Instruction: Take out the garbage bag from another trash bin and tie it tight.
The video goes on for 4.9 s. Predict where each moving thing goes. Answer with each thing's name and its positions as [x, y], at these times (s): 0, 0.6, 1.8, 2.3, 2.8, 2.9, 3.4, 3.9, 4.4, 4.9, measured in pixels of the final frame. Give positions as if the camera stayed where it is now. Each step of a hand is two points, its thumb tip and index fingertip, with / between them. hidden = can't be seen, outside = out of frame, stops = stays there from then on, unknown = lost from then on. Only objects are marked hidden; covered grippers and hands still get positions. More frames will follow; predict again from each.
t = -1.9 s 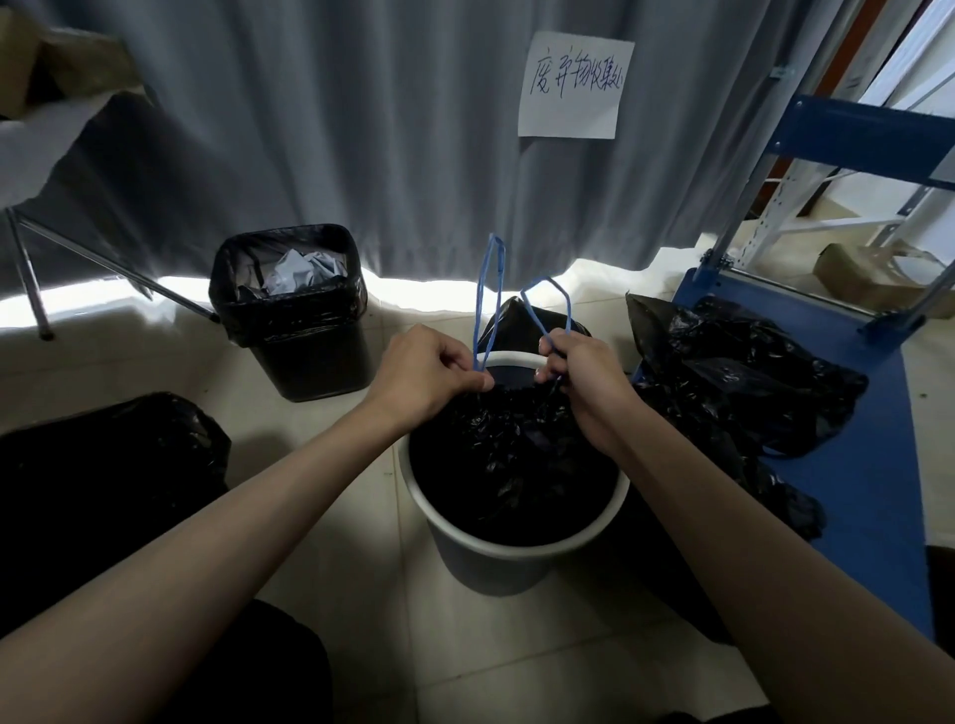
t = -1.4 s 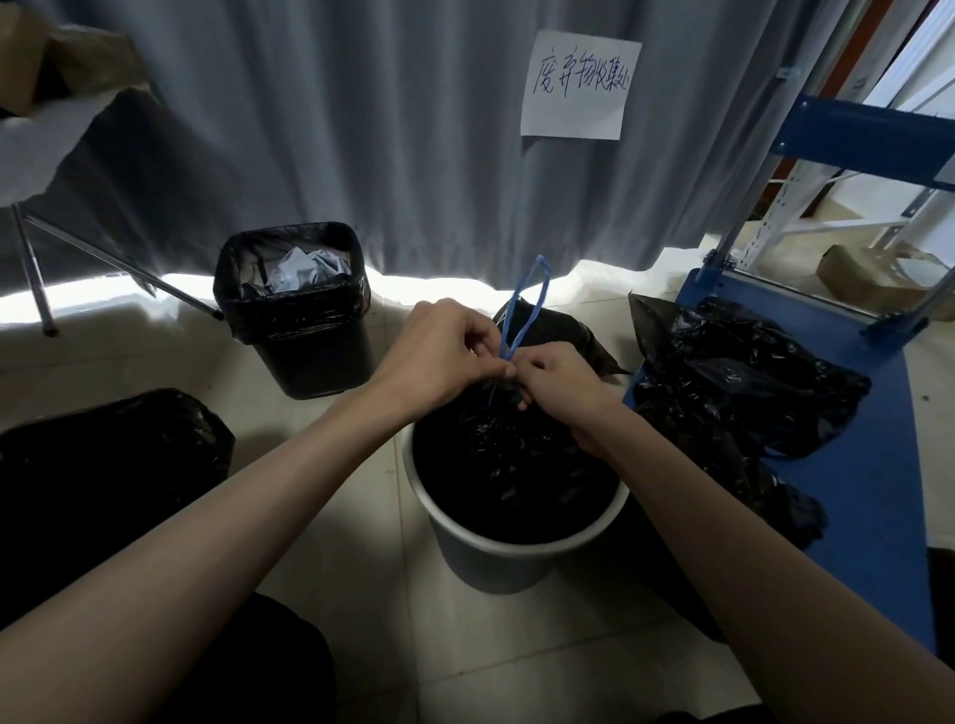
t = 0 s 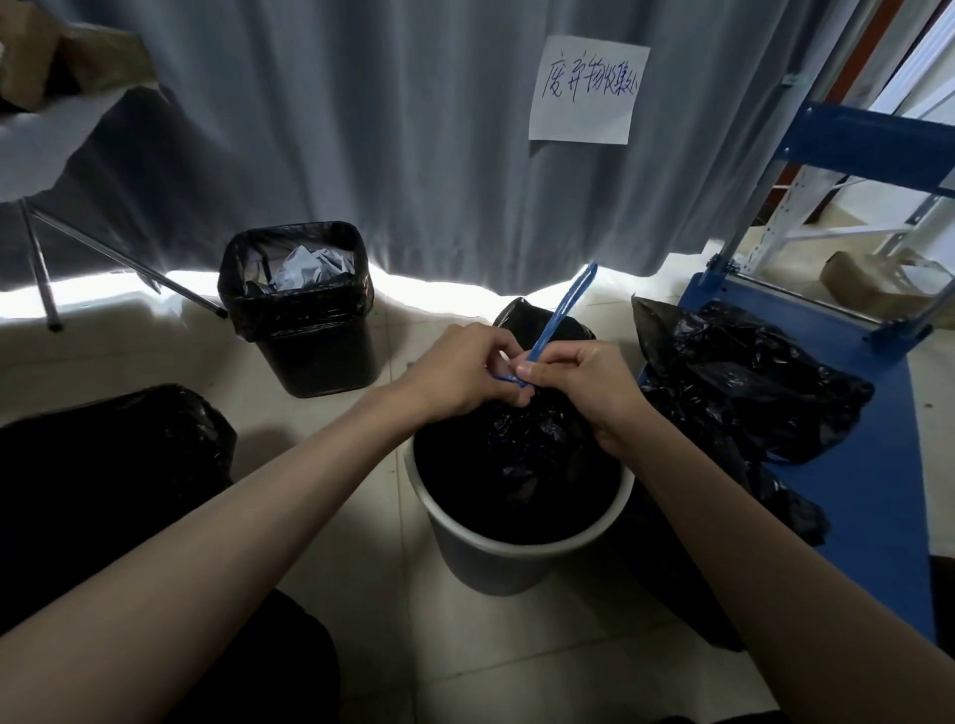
filled black garbage bag with blue drawstring: [522, 455] [522, 462] [508, 460] [512, 456] [515, 455] [514, 458] [509, 473] stops
left hand: [530, 405]/[524, 373] [526, 386]/[523, 364] [498, 375]/[493, 392] [504, 377]/[494, 377] [499, 356]/[498, 357] [492, 361]/[493, 362] [471, 364]/[467, 364] [472, 376]/[452, 393] [511, 396]/[496, 399] [510, 411]/[495, 398]
right hand: [518, 373]/[517, 370] [536, 348]/[532, 378] [492, 395]/[509, 396] [516, 365]/[513, 385] [528, 359]/[536, 384] [536, 377]/[549, 400] [555, 429]/[564, 452] [544, 430]/[503, 436] [527, 411]/[510, 412] [531, 367]/[509, 369]

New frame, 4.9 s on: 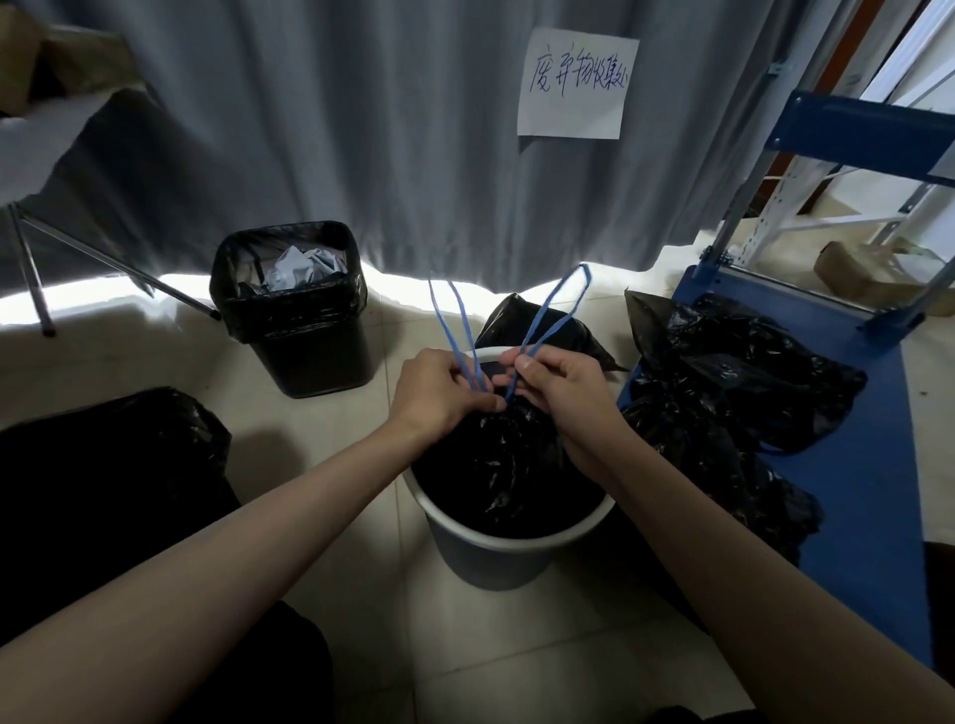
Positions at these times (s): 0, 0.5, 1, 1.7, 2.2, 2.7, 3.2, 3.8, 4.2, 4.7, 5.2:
left hand: [503, 406]/[487, 393] [511, 393]/[502, 383] [524, 383]/[517, 360] [508, 407]/[501, 392] [535, 406]/[523, 404] [533, 381]/[525, 382] [541, 399]/[545, 403] [492, 382]/[503, 393] [505, 379]/[501, 386] [485, 383]/[490, 385] [473, 353]/[479, 360]
right hand: [522, 362]/[500, 364] [527, 399]/[531, 387] [511, 386]/[509, 397] [532, 374]/[524, 378] [517, 373]/[521, 385] [529, 381]/[525, 383] [535, 392]/[537, 388] [504, 394]/[516, 389] [510, 386]/[510, 400] [515, 416]/[521, 422] [512, 439]/[516, 448]

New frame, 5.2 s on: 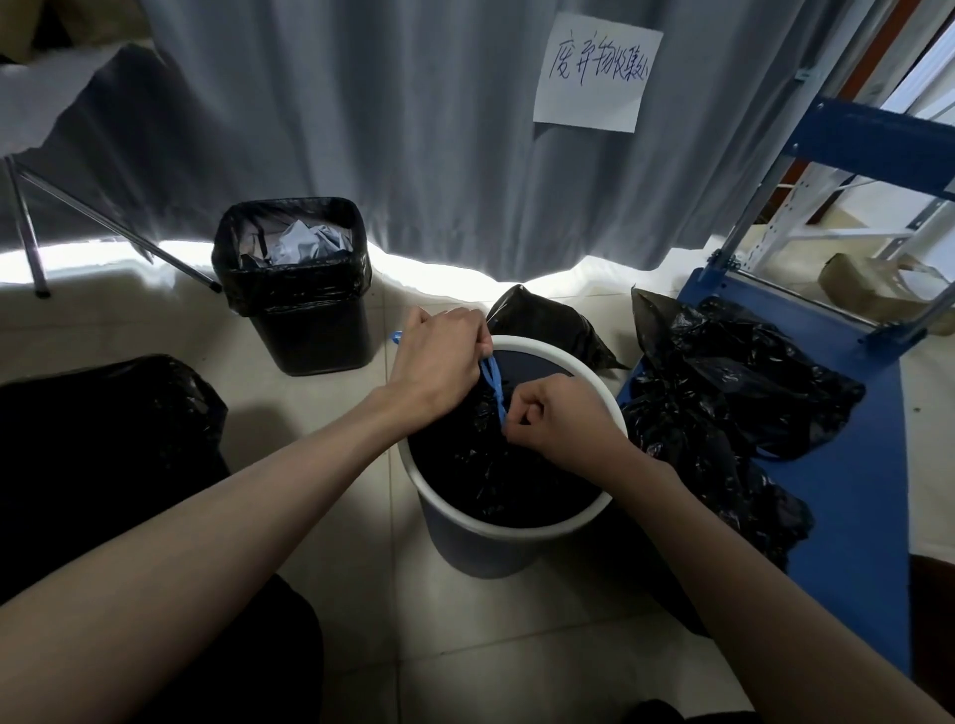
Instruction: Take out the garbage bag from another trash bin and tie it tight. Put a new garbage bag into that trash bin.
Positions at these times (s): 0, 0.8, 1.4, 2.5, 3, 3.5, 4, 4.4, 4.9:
filled black garbage bag with blue drawstring: [494, 458] [497, 453] [505, 457] [552, 275] [591, 201] [592, 282] [635, 270] stops
empty black garbage bag: [712, 481] [712, 481] [712, 481] [712, 481] [712, 481] [712, 481] [712, 481] [695, 502] [682, 514]
left hand: [480, 339]/[486, 346] [451, 335]/[466, 323] [491, 383]/[501, 381] [582, 43]/[599, 35] [590, 62]/[604, 50] [545, 285]/[550, 268] [570, 303]/[577, 278] [640, 350]/[632, 343] [672, 436]/[670, 427]
right hand: [514, 428]/[518, 437] [521, 402]/[529, 404] [512, 393]/[532, 397] [661, 94]/[631, 101] [679, 83]/[651, 69] [594, 273]/[578, 266] [602, 303]/[594, 280] [681, 359]/[675, 347] [715, 461]/[706, 457]

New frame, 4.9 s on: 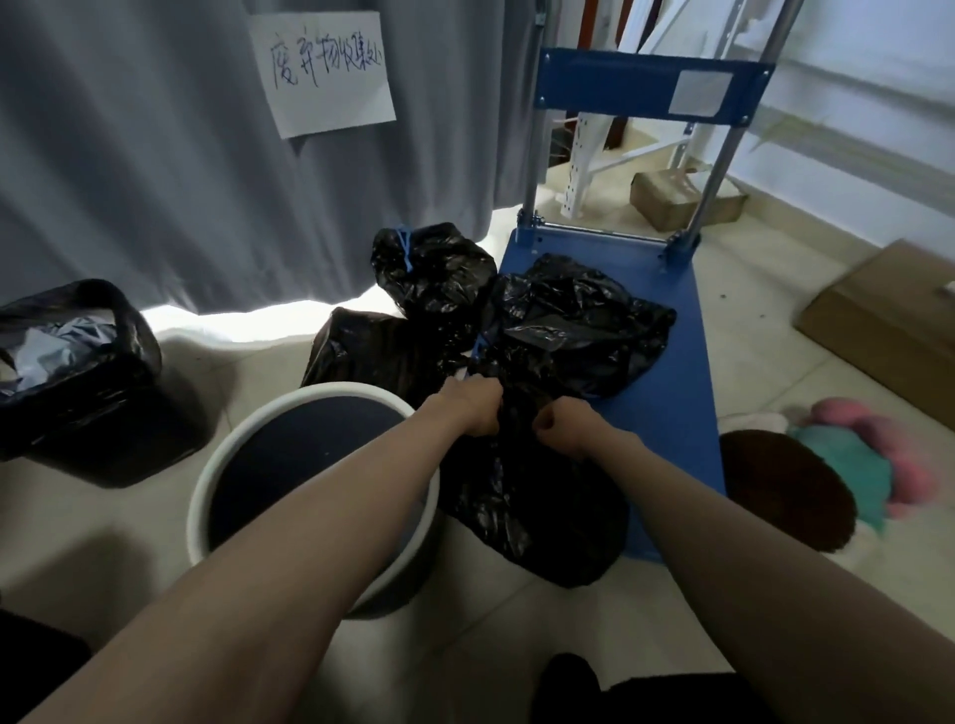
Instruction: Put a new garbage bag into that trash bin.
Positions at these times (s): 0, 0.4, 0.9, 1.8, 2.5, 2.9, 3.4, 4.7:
empty black garbage bag: [534, 485] [540, 438] [427, 373] [347, 391] [334, 483] [335, 490] [339, 486] [301, 484]
left hand: [496, 424]/[495, 414] [525, 347]/[538, 337] [346, 285]/[318, 230] [185, 279]/[186, 272] [257, 335]/[243, 341] [276, 362]/[258, 366] [252, 372]/[295, 355] [187, 534]/[180, 479]
right hand: [538, 433]/[535, 428] [532, 368]/[531, 346] [410, 282]/[400, 280] [348, 299]/[313, 294] [303, 475]/[295, 482] [298, 367]/[310, 380] [327, 395]/[308, 386] [332, 557]/[354, 523]

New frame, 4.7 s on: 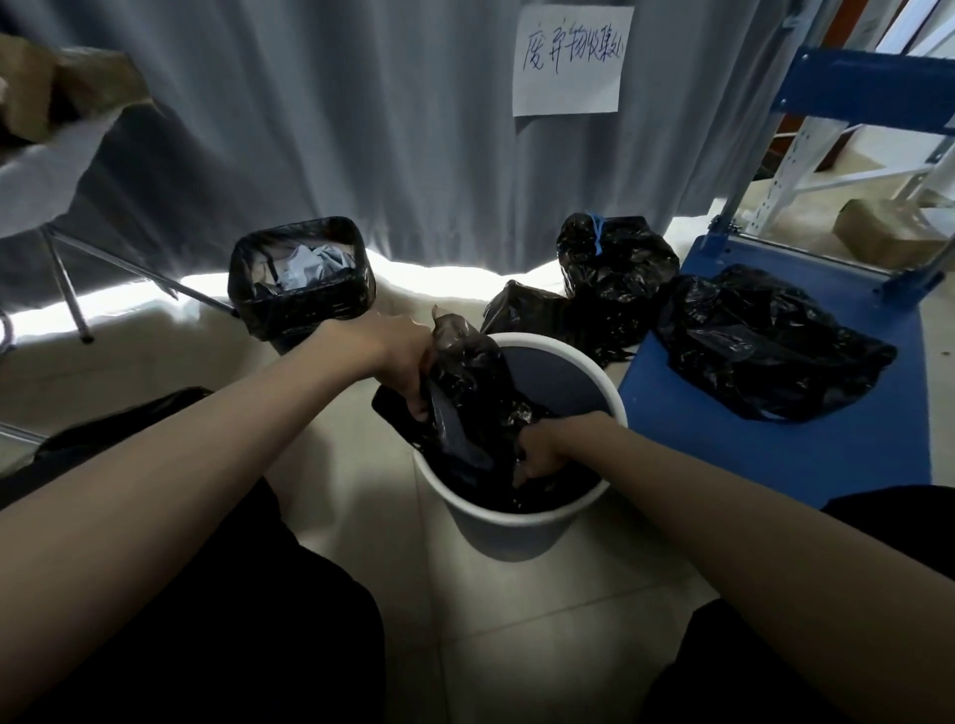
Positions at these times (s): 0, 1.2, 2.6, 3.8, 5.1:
empty black garbage bag: [475, 418] [516, 429] [529, 419] [529, 424] [537, 406]
left hand: [422, 417]/[421, 374] [480, 391]/[484, 392] [525, 368]/[542, 329] [508, 376]/[518, 329] [589, 511]/[588, 506]
right hand: [508, 481]/[521, 462] [516, 354]/[529, 351] [562, 366]/[566, 341] [609, 388]/[604, 377] [618, 458]/[610, 462]

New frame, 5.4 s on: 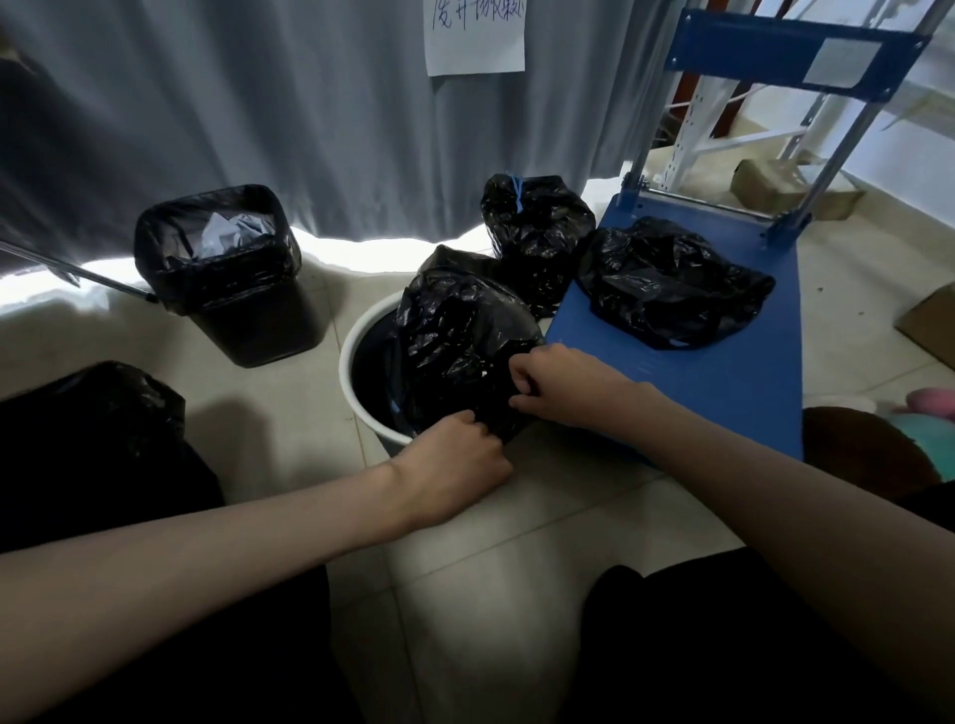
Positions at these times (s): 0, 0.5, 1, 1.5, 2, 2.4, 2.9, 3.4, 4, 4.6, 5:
empty black garbage bag: [466, 351] [449, 358] [446, 352] [433, 363] [435, 362] [438, 364] [434, 367] [441, 373] stops
left hand: [478, 463]/[477, 474] [395, 397]/[431, 397] [368, 417]/[364, 411] [371, 456]/[362, 436] [381, 361]/[371, 326] [372, 334]/[366, 317] [342, 323]/[346, 316] [384, 322]/[402, 298] [409, 301]/[415, 277] [394, 295]/[379, 279] [350, 357]/[355, 355]
right hand: [514, 398]/[530, 391] [477, 399]/[492, 383] [476, 406]/[490, 387] [454, 456]/[485, 409] [436, 416]/[477, 402] [471, 396]/[483, 388] [492, 389]/[486, 353] [481, 334]/[476, 298] [451, 323]/[454, 276] [451, 328]/[470, 274] [470, 359]/[466, 321]

